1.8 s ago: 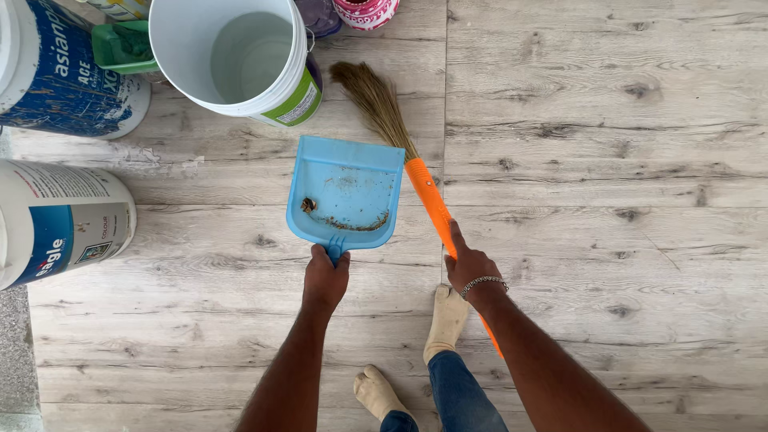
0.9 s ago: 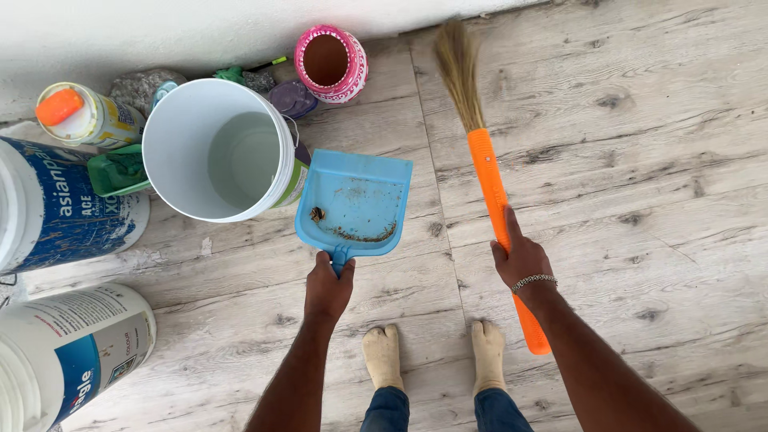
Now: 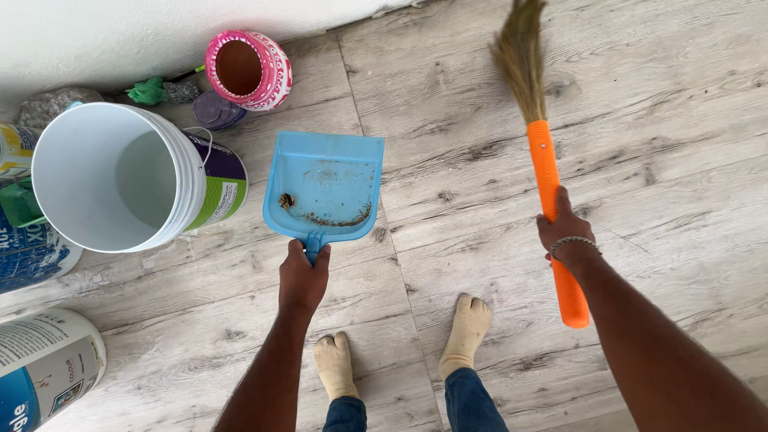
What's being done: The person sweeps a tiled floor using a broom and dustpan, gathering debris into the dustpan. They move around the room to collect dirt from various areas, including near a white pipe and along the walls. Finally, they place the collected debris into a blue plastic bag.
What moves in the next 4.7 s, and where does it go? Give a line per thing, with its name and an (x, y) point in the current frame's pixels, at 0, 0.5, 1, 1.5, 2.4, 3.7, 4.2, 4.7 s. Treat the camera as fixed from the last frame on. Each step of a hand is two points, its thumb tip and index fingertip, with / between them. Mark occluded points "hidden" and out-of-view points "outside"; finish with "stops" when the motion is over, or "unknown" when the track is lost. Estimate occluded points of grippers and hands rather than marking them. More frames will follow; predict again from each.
blue plastic dustpan: (324, 188) (320, 182) (312, 188) (299, 196) (313, 228) (299, 243) (304, 250) (295, 248)
grass broom with orange handle: (545, 162) (410, 184) (590, 148) (526, 194) (556, 215) (454, 269) (613, 274) (409, 315)
left hand: (327, 247)/(310, 251) (333, 241)/(314, 248) (326, 247)/(308, 255) (314, 255)/(296, 262) (333, 286)/(318, 294) (315, 307)/(296, 310) (318, 314)/(300, 317) (313, 312)/(295, 316)
right hand: (540, 219)/(565, 189) (456, 246)/(451, 209) (586, 216)/(611, 181) (540, 259)/(554, 225) (562, 279)/(578, 245) (500, 340)/(495, 302) (607, 337)/(629, 303) (465, 373)/(443, 337)

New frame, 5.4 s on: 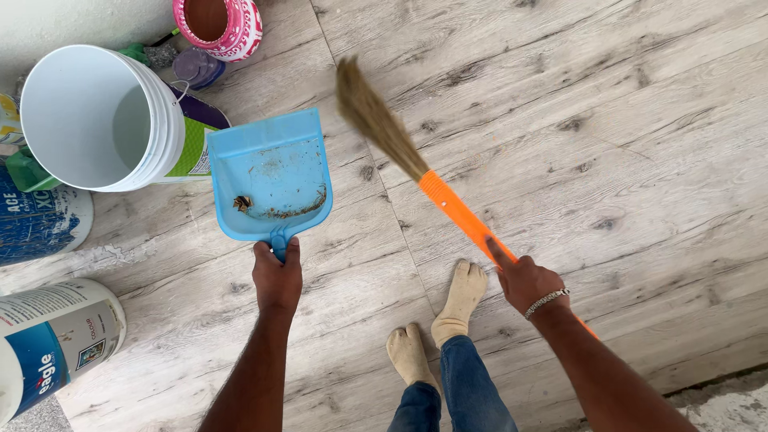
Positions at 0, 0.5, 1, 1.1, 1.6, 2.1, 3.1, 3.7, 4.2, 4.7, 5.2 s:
blue plastic dustpan: (270, 179) (288, 160) (290, 150) (281, 159) (223, 216) (239, 227) (234, 204) (203, 204) (259, 236) (285, 224) (253, 197)
grass broom with orange handle: (451, 204) (641, 176) (433, 254) (471, 240) (419, 269) (581, 297) (455, 290) (495, 310) (451, 348) (414, 345) (504, 334)
left hand: (296, 239)/(281, 248) (306, 222)/(289, 230) (304, 215)/(288, 220) (292, 226)/(275, 232) (231, 279)/(215, 283) (243, 290)/(225, 290) (223, 267)/(208, 261) (193, 266)/(176, 261) (247, 298)/(230, 293) (267, 285)/(249, 278) (228, 257)/(213, 246)
right hand: (499, 271)/(491, 235) (642, 246)/(661, 209) (496, 309)/(473, 274) (511, 309)/(507, 273) (460, 349)/(456, 310) (569, 357)/(595, 322) (464, 373)/(479, 335) (480, 372)/(506, 342) outside/(477, 391) (455, 429)/(448, 391) (484, 412)/(512, 381)

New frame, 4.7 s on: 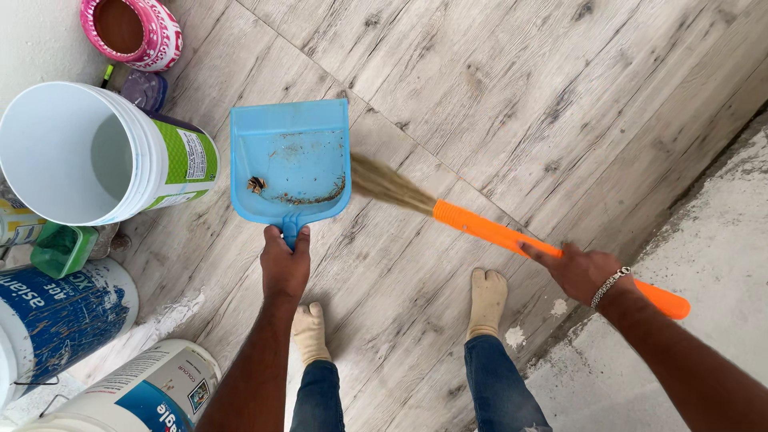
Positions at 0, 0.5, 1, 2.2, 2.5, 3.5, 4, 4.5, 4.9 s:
blue plastic dustpan: (290, 163) (247, 154) (239, 165) outside outside outside (550, 71) (567, 103) (557, 80)
grass broom with orange handle: (472, 223) (547, 154) (514, 219) (506, 123) (541, 83) (454, 144) (319, 289) (415, 310) (489, 189)
left hand: (306, 227)/(287, 234) (258, 221)/(239, 223) (236, 228)/(216, 227) (320, 21)/(301, 10) outside outside (507, 26)/(518, 9) (512, 75)/(517, 54) (501, 49)/(506, 28)
right hand: (554, 270)/(527, 241) (571, 233)/(580, 190) (537, 293)/(543, 250) (487, 197)/(510, 166) (477, 151)/(521, 145) (374, 89)/(393, 137) (292, 225)/(285, 265) (383, 274)/(392, 312) (417, 163)/(449, 197)

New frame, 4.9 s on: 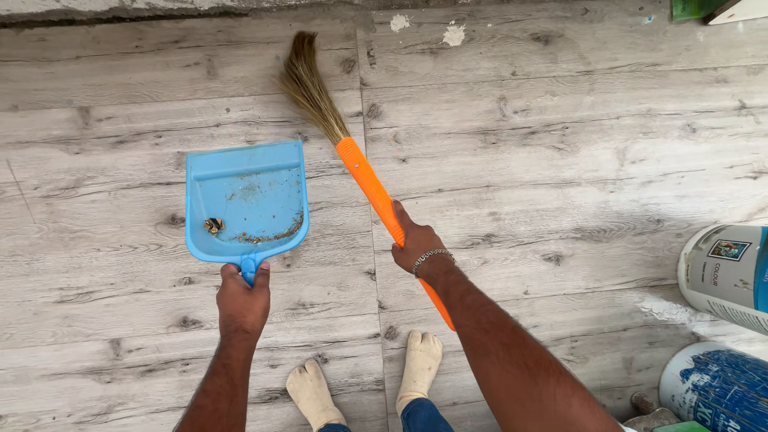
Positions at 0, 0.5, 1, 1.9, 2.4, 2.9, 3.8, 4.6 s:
blue plastic dustpan: (247, 204) (245, 199) (213, 226) (222, 238) (229, 243) (225, 254) (230, 267) (189, 297)
grass broom with orange handle: (365, 175) (578, 159) (309, 200) (337, 232) (542, 236) (334, 274) (382, 296) (329, 306)
left hand: (266, 265)/(248, 273) (264, 259)/(247, 268) (235, 287)/(217, 295) (242, 300)/(227, 307) (243, 306)/(226, 312) (239, 320)/(222, 327) (241, 334)/(226, 340) (207, 365)/(192, 373)
right hand: (396, 247)/(397, 199) (558, 207)/(587, 176) (353, 277)/(343, 223) (376, 308)/(369, 254) (520, 319)/(558, 279) (369, 359)/(364, 302) (386, 371)/(398, 327) (309, 391)/(349, 340)

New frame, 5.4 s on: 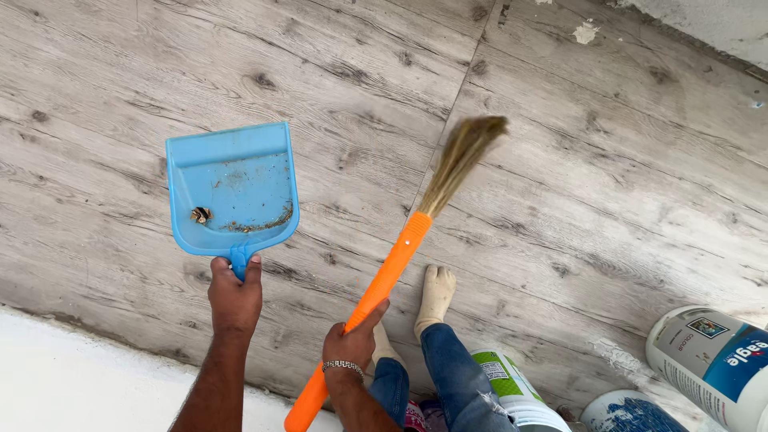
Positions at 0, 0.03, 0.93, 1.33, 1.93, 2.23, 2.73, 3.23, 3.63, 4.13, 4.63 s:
blue plastic dustpan: (233, 191) (232, 194) (208, 264) (249, 179) (243, 108) (176, 83) (181, 90) (122, 93) (171, 81) (96, 72) (142, 98)
grass broom with orange handle: (402, 251) (407, 266) (344, 203) (470, 127) (435, 84) (264, 21) (398, 120) (241, 40) (433, 111) (209, 7) (415, 123)
left hand: (256, 257)/(240, 264) (257, 260)/(242, 267) (244, 318)/(229, 326) (278, 234)/(259, 242) (258, 165)/(242, 171) (196, 143)/(179, 151) (199, 147)/(184, 155) (145, 148)/(132, 158) (188, 139)/(175, 148) (124, 134)/(110, 145) (165, 156)/(152, 166)
right hand: (339, 327)/(387, 300) (342, 331)/(394, 308) (365, 270)/(373, 220) (443, 196)/(481, 163) (420, 139)/(451, 100) (305, 95)/(302, 39) (368, 172)/(408, 145) (259, 122)/(278, 72) (397, 158)/(439, 135) (246, 80)/(249, 26) (377, 171)/(421, 147)

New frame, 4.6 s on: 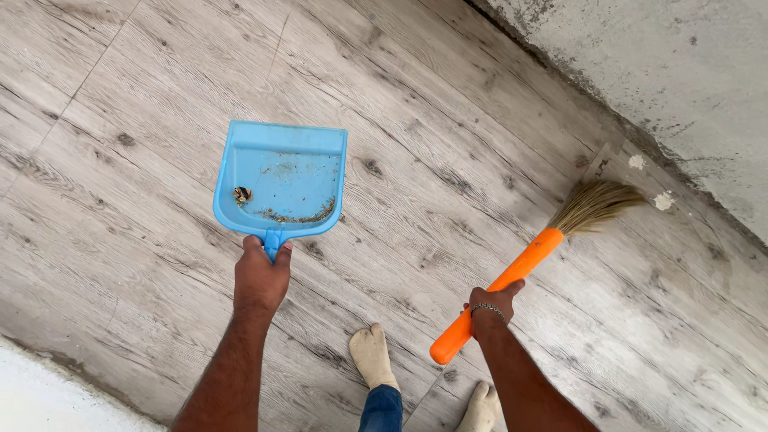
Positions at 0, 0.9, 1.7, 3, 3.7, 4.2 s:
blue plastic dustpan: (282, 180) (269, 196) (223, 210) (167, 271) (283, 396) outside
grass broom with orange handle: (527, 260) (465, 269) (448, 266) (369, 164) (357, 138) (494, 297)
left hand: (290, 245)/(267, 248) (283, 259)/(260, 262) (245, 275)/(227, 280) (218, 320)/(200, 334) (351, 397)/(350, 419) outside
right hand: (479, 296)/(524, 283) (420, 308)/(468, 288) (399, 301)/(448, 283) (342, 255)/(383, 209) (438, 164)/(411, 122) (523, 241)/(490, 259)

